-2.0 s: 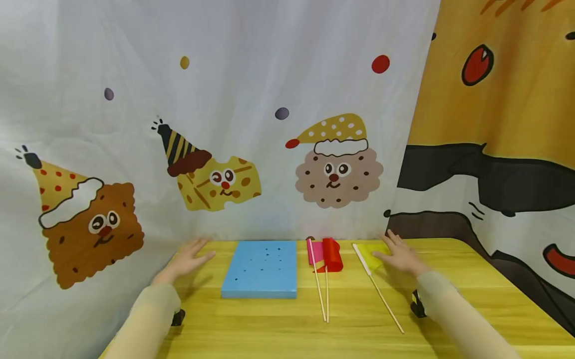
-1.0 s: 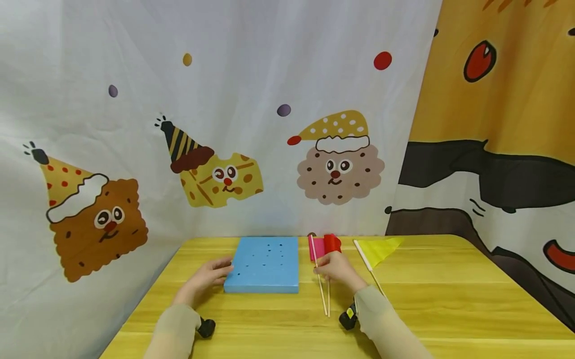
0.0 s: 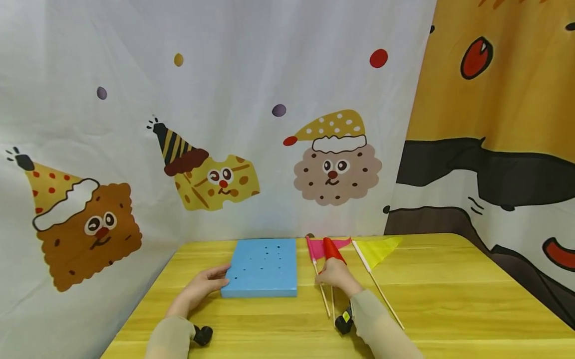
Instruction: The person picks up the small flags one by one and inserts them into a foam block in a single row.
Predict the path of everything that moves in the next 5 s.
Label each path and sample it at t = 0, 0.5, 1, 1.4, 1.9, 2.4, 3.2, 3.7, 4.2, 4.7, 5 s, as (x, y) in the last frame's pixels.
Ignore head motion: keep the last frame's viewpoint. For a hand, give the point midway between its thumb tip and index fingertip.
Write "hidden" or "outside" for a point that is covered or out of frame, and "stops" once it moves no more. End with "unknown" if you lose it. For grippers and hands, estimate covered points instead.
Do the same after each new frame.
pink flag on a stick: (315, 257) (314, 255) (312, 231) (308, 223) (288, 208) (278, 201) (265, 197) (259, 197) (258, 202) (252, 204) (250, 207)
right hand: (323, 283) (322, 277) (323, 257) (316, 250) (296, 240) (273, 230) (257, 224) (251, 224) (249, 227) (248, 229) (247, 234)

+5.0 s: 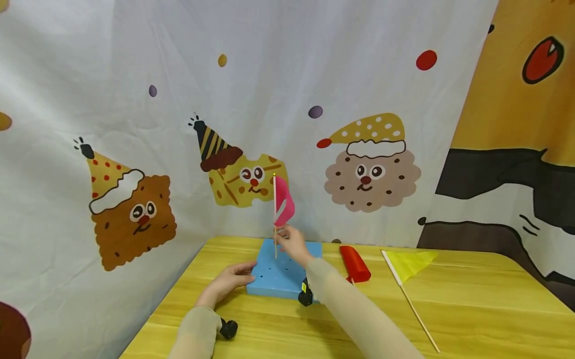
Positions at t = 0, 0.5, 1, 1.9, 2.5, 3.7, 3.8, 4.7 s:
red flag on a stick: (355, 267) (355, 267) (355, 267) (355, 267) (355, 267) (364, 269) (364, 270) (365, 260)
right hand: (275, 234) (275, 233) (275, 234) (339, 254) (360, 284) (365, 294) (362, 293) (357, 268)

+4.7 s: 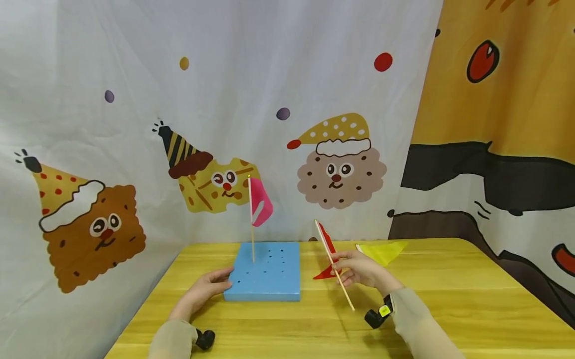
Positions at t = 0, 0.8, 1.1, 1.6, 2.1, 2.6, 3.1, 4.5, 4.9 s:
red flag on a stick: (331, 255) (325, 221) (319, 217) (308, 217) (291, 216) (284, 209) (279, 206) (274, 206) (273, 207)
right hand: (332, 264) (326, 235) (321, 233) (302, 241) (284, 238) (277, 231) (272, 226) (267, 224) (266, 226)

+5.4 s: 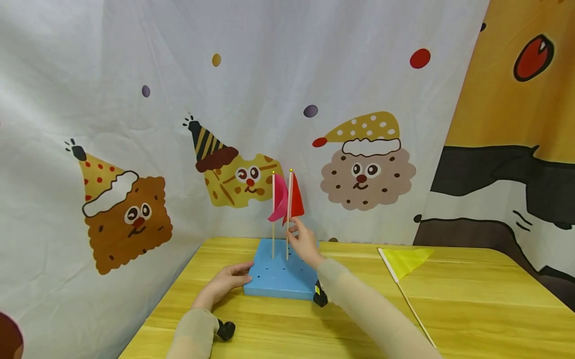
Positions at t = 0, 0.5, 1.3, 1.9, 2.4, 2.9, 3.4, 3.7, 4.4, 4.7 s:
right hand: (288, 227) (287, 230) (345, 238) (402, 262) (410, 289) (411, 297) (408, 295) (405, 293) (400, 287) (398, 282)

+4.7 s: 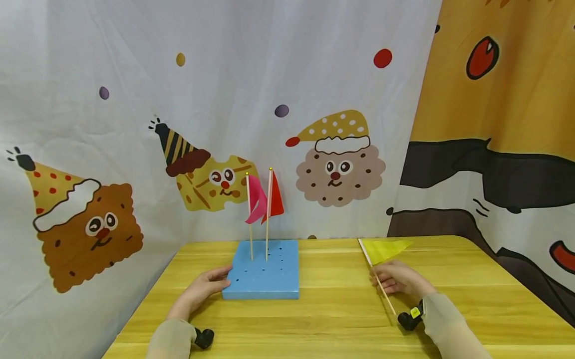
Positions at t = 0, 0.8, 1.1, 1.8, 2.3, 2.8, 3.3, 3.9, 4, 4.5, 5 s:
yellow flag on a stick: (375, 259) (373, 247) (370, 234) (351, 214) (335, 210) (327, 206) (317, 200) (303, 196) (302, 195) (293, 198) (290, 199)
right hand: (373, 274) (374, 257) (371, 245) (351, 231) (330, 231) (319, 227) (309, 223) (296, 218) (294, 218) (285, 219) (283, 220)

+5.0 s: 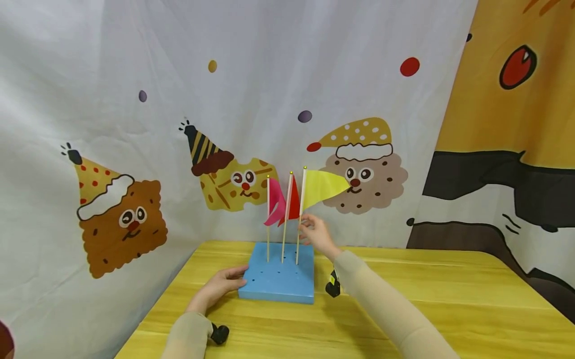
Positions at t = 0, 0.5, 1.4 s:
right hand: (300, 223) (300, 227) (311, 239)

